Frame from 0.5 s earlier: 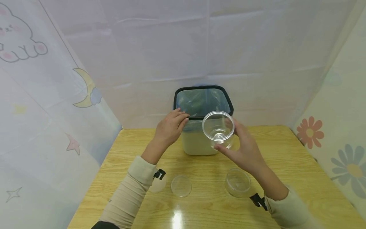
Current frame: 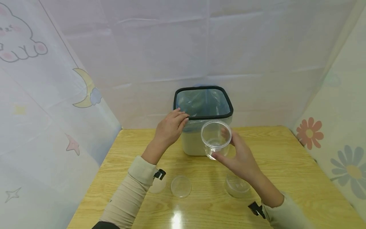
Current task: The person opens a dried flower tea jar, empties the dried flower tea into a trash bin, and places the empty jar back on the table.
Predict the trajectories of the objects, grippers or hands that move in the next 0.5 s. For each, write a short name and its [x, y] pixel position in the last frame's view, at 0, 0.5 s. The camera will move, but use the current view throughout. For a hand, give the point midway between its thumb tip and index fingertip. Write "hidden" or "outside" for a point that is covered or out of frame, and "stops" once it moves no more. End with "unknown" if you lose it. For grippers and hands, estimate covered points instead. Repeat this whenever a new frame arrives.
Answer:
clear plastic jar: [216, 140] [214, 150]
right hand: [222, 142] [219, 150]

